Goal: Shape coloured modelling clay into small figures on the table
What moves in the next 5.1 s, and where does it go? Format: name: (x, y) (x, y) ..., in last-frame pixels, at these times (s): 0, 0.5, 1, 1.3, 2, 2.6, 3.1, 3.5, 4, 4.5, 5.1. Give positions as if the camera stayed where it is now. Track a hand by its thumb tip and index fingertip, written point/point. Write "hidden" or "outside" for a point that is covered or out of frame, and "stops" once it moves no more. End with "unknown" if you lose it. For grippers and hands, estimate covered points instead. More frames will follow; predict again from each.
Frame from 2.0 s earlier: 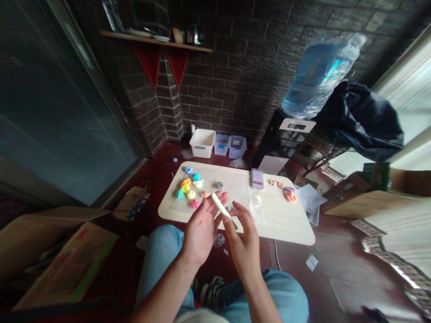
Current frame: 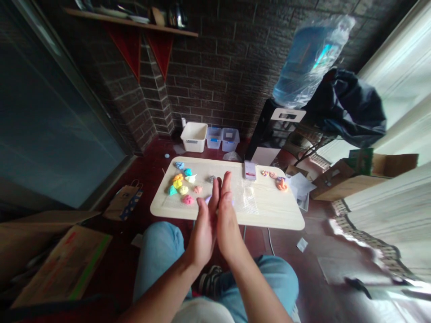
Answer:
pale green clay strip: (219, 224) (221, 223) (204, 214) (204, 208) (209, 205) (212, 208) (210, 204) (208, 205) (210, 205) (211, 207) (215, 208)
round purple clay piece: (234, 202) (234, 202) (231, 201) (229, 201) (218, 199) (216, 205) (220, 205) (220, 211) (220, 214) (220, 216) (220, 218)
left hand: (199, 193)/(220, 182) (213, 206)/(216, 201) (200, 204)/(201, 197) (202, 199)/(202, 192) (205, 196)/(206, 189) (208, 200)/(208, 192) (210, 203)/(210, 196) (211, 207)/(211, 199) (213, 211)/(213, 194) (211, 212)/(216, 190) (215, 214)/(224, 197)
right hand: (222, 195)/(226, 173) (234, 181)/(229, 177) (229, 201)/(231, 198) (229, 199)/(231, 197) (222, 203)/(225, 199) (220, 208)/(225, 203) (222, 209)/(225, 200) (221, 212)/(224, 202) (219, 216)/(220, 204) (218, 218)/(219, 207) (219, 223)/(223, 194)

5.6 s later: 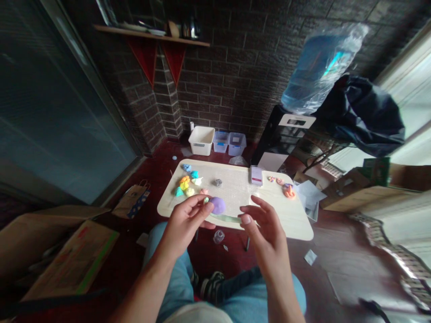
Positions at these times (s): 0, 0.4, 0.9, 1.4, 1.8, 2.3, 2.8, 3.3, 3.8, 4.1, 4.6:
pale green clay strip: (226, 218) (227, 215) (227, 220) (227, 226) (226, 228) (226, 228) (220, 222) (219, 217) (222, 209) (223, 197) (226, 199)
round purple clay piece: (218, 205) (217, 204) (221, 210) (223, 215) (224, 216) (224, 218) (226, 214) (228, 212) (232, 206) (230, 205) (229, 211)
left hand: (216, 204)/(214, 198) (214, 204)/(213, 197) (219, 209)/(218, 203) (223, 215)/(222, 206) (222, 217)/(223, 206) (223, 217)/(223, 209) (219, 202)/(224, 198) (218, 202)/(224, 200) (220, 194)/(227, 193) (226, 204)/(227, 197) (227, 202)/(225, 191)
right hand: (243, 216)/(249, 200) (235, 216)/(238, 211) (237, 212)/(243, 201) (238, 217)/(235, 205) (237, 218)/(232, 207) (237, 222)/(228, 207) (231, 216)/(231, 205) (231, 215)/(234, 205) (238, 212)/(240, 204) (239, 212)/(239, 205) (233, 216)/(236, 210)

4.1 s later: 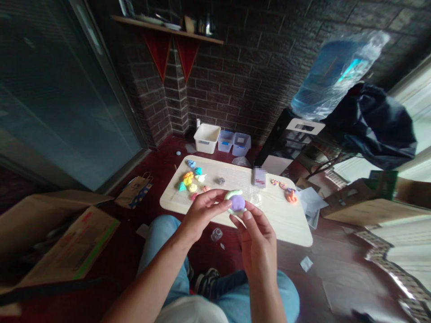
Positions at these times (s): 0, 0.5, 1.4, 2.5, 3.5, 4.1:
pale green clay strip: (231, 195) (234, 197) (238, 196) (242, 205) (246, 208) (247, 210)
round purple clay piece: (237, 203) (236, 208) (237, 207) (240, 216) (244, 220) (243, 220)
left hand: (233, 202)/(234, 195) (235, 200)/(233, 189) (232, 205)/(232, 204) (236, 208)/(233, 200) (230, 215)/(239, 208) (231, 217)/(236, 211)
right hand: (246, 211)/(245, 204) (240, 214)/(242, 208) (247, 213)/(251, 202) (243, 218)/(248, 205) (245, 223)/(255, 209) (245, 226)/(256, 213)

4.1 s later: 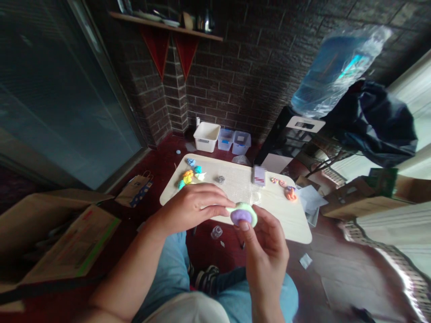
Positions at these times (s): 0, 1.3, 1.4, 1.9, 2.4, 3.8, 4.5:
pale green clay strip: (245, 207) (246, 206) (247, 206) (245, 198) (243, 199) (242, 211) (237, 216)
round purple clay piece: (241, 217) (240, 216) (240, 215) (240, 207) (236, 208) (233, 219) (232, 226)
left hand: (229, 214)/(234, 208) (233, 200)/(232, 202) (229, 197)/(233, 195) (240, 204)/(241, 191) (243, 208)/(241, 193) (241, 221)/(245, 203) (238, 230)/(235, 215)
right hand: (243, 222)/(254, 210) (240, 222)/(253, 213) (241, 220)/(253, 211) (252, 214)/(253, 199) (245, 216)/(247, 207) (246, 214)/(239, 210) (239, 214)/(235, 217)

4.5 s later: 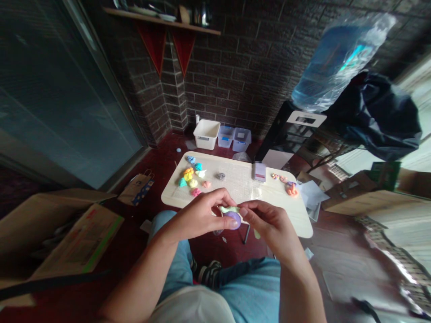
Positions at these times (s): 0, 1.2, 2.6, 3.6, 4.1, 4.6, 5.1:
pale green clay strip: (238, 211) (250, 231) (252, 211) (248, 211) (260, 209) (261, 218) (248, 214)
round purple clay piece: (232, 220) (237, 221) hidden (233, 199) (233, 199) (233, 199) hidden
left hand: (238, 224)/(235, 210) (239, 223)/(237, 195) (249, 195)/(252, 192) (236, 204)/(257, 197) (238, 196)/(266, 180) (238, 195)/(265, 177) (233, 191)/(258, 178)
right hand: (240, 208)/(236, 212) (238, 208)/(235, 214) (256, 195)/(248, 202) (274, 191)/(258, 173) (279, 194)/(271, 171) (285, 201)/(276, 174) (276, 195)/(268, 171)

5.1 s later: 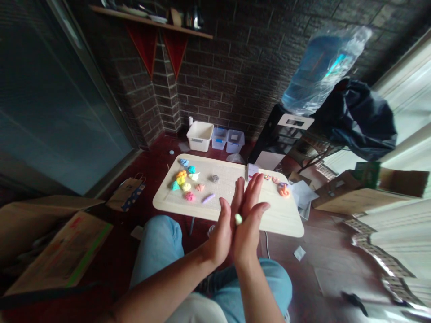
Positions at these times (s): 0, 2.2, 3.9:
pale green clay strip: (238, 219) (222, 209) (224, 203)
left hand: (223, 196)/(248, 181) (211, 192)/(226, 184) (215, 186)/(232, 179)
right hand: (266, 199)/(259, 174) (242, 192)/(239, 184) unknown

